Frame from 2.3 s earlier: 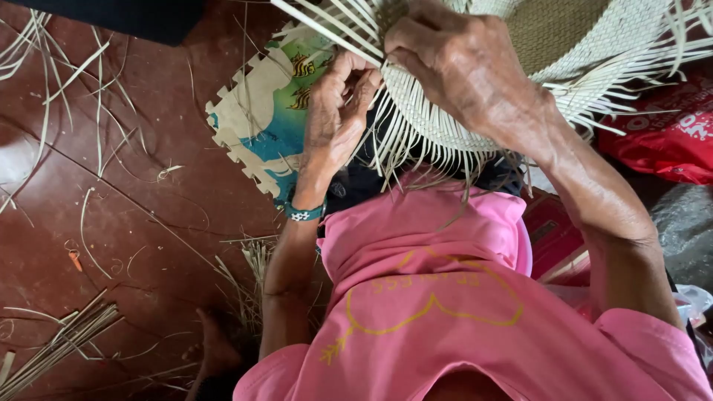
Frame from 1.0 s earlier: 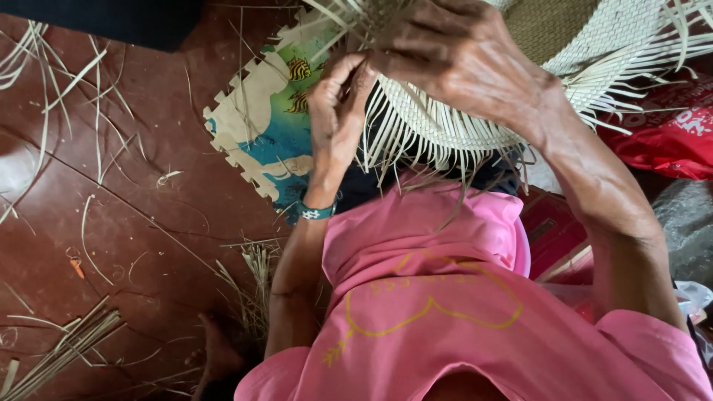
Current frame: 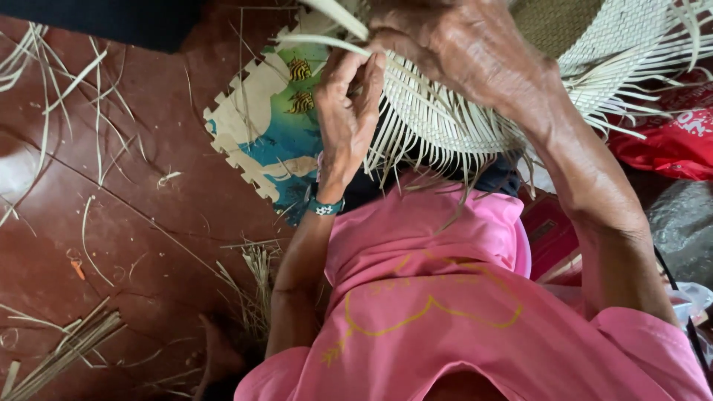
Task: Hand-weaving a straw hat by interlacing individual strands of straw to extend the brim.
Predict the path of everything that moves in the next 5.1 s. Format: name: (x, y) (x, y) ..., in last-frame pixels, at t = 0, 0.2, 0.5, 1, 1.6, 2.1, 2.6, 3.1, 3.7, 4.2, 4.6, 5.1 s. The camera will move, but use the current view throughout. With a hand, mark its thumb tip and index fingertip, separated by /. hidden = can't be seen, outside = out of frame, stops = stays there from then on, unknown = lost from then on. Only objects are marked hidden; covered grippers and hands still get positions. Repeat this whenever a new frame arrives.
partly woven straw hat: (551, 45) (550, 44) (547, 49) (531, 45) (532, 46) (538, 49) (537, 49) (540, 45) (544, 47) (598, 41) (541, 44) (537, 44)
left hand: (382, 61)/(381, 56) (382, 73)/(377, 48) (375, 67)/(370, 71) (371, 84)/(388, 71) (378, 80)/(367, 70) (381, 73)/(368, 73) (369, 60)/(363, 66) (371, 72)/(369, 67) (373, 69)/(372, 62) (376, 60)/(368, 67) (373, 75)/(370, 49) (369, 69)/(370, 65)
right hand: (382, 42)/(379, 32) (392, 50)/(376, 33) (403, 74)/(377, 62) (412, 92)/(400, 76) (394, 70)/(369, 50) (409, 61)/(392, 56) (406, 67)/(403, 55) (398, 104)/(399, 80) (399, 53)/(399, 42) unknown

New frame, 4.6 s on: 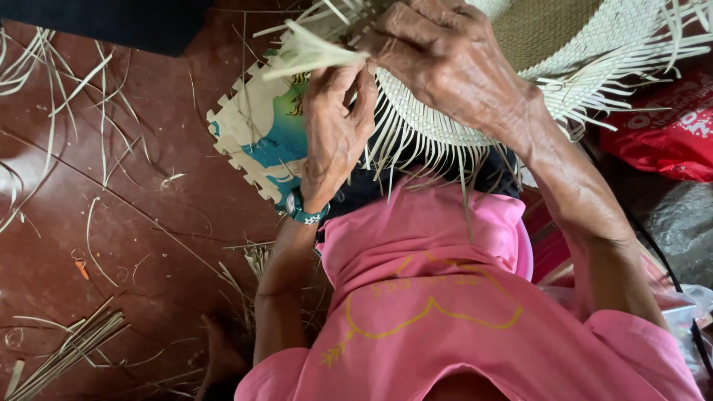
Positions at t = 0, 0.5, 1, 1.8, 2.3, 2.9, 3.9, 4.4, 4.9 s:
left hand: (373, 78)/(369, 52) (369, 72)/(369, 68) (379, 63)/(379, 54) (378, 61)/(374, 64) (390, 72)/(380, 70) (379, 78)/(377, 67) (374, 77)/(373, 73) (376, 80)/(376, 73) (377, 83)/(376, 76)
right hand: (377, 53)/(365, 33) (380, 52)/(362, 41) (399, 58)/(382, 51) (405, 77)/(380, 64) (405, 71)/(379, 42) (394, 103)/(402, 89) (386, 83)/(398, 60) (388, 72)/(399, 58) (395, 78)/(404, 80)

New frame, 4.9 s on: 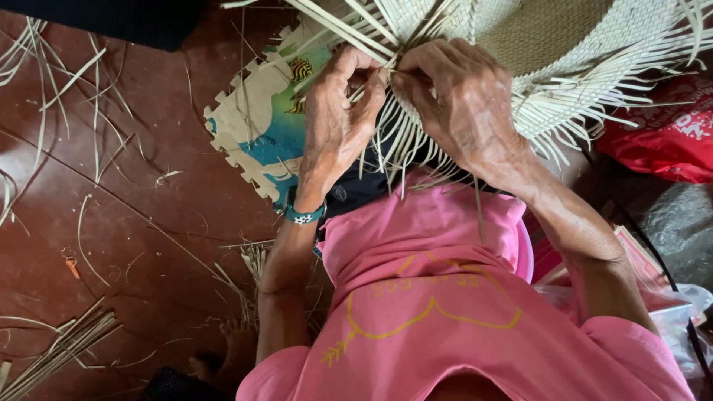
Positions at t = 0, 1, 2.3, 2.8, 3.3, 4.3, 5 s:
partly woven straw hat: (537, 50) (545, 52) (554, 49) (553, 52) (552, 55) (537, 56) (547, 58)
left hand: (381, 81)/(381, 74) (385, 78)/(381, 62) (388, 72)/(387, 61) (389, 65)/(389, 62) (391, 73)/(384, 65) (388, 78)/(382, 67) (367, 93)/(373, 72)
right hand: (399, 76)/(409, 79) (402, 55)/(383, 38) (394, 47)/(383, 35) (398, 49)/(403, 52) (411, 73)/(391, 53) (402, 118)/(381, 105) (396, 85)/(405, 85)

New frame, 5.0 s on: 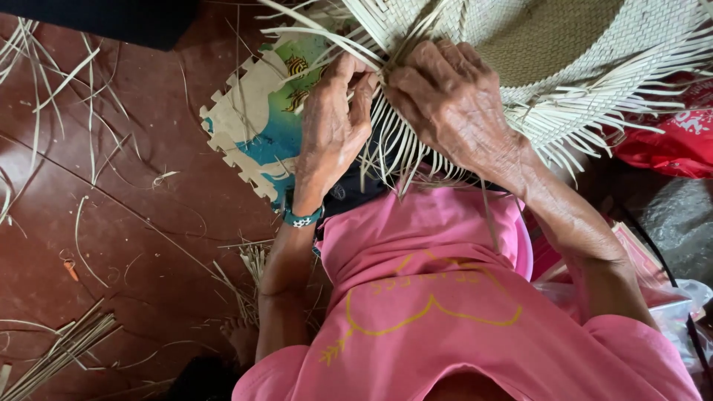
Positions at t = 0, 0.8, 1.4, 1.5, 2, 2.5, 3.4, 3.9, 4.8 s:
partly woven straw hat: (540, 56) (539, 54) (535, 53) (536, 52) (541, 55) (542, 55) (541, 52) (560, 50) (587, 40)
left hand: (362, 94)/(367, 73) (374, 82)/(372, 71) (370, 81)/(365, 76) (370, 79)/(369, 74) (378, 74)/(374, 67) (377, 74)/(376, 63) (379, 67)/(386, 66) (373, 68)/(376, 58) (373, 103)/(370, 123)
right hand: (390, 86)/(399, 85) (395, 82)/(363, 57) (379, 74)/(370, 63) (381, 77)/(370, 68) (376, 57)/(381, 42) (392, 58)/(375, 52) (392, 96)/(392, 74) (378, 90)/(376, 84) (382, 126)/(384, 134)

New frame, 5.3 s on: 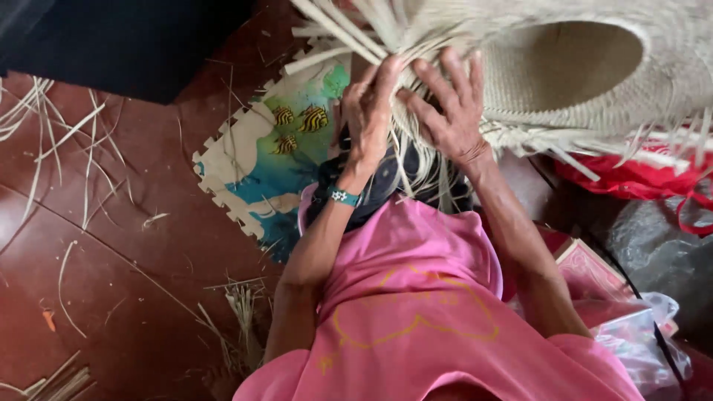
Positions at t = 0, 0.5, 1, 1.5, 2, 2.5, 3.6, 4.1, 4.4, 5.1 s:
partly woven straw hat: (546, 69) (566, 85) (577, 95) (578, 98) (576, 95) (582, 96) (578, 95) (575, 96) (576, 100) (573, 102)
left hand: (394, 75)/(402, 58) (404, 89)/(413, 80) (436, 88)/(433, 80) (437, 94)/(426, 73) (371, 96)/(376, 91) (436, 82)/(430, 90) (420, 103)/(422, 70) (415, 89)/(417, 76) (421, 96)/(414, 91) (417, 84)/(406, 79)
right hand: (399, 98)/(397, 86) (454, 104)/(441, 93) (445, 80)/(435, 67) (450, 83)/(431, 67) (410, 146)/(395, 138) (439, 110)/(446, 106) (423, 111)/(435, 101) (426, 91)/(435, 84) (434, 77)/(438, 73) (421, 86)/(403, 70)

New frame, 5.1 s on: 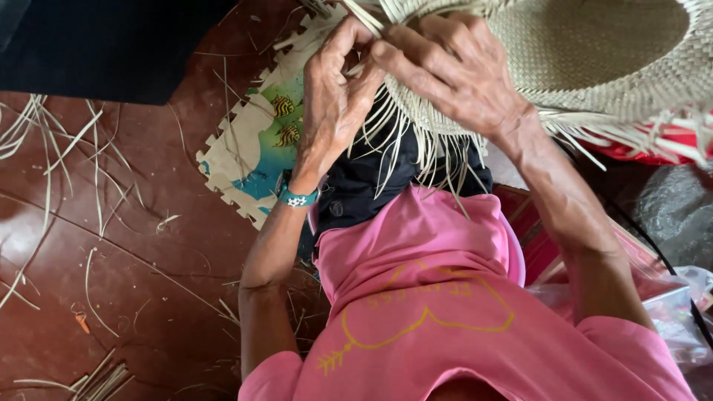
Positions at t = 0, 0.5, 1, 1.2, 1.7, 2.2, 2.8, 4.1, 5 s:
left hand: (392, 57)/(379, 51) (371, 65)/(366, 48) (381, 64)/(377, 56) (377, 63)/(380, 53) (384, 61)/(385, 53) (393, 65)/(392, 55) (401, 62)/(399, 58) (401, 62)/(397, 54) (401, 59)/(383, 43)
right hand: (400, 58)/(374, 41) (385, 49)/(380, 35) (394, 48)/(379, 40) (397, 49)/(379, 47) (405, 57)/(389, 49) (407, 52)/(395, 41) (400, 34)/(388, 30) (413, 60)/(393, 34) (413, 52)/(403, 38)

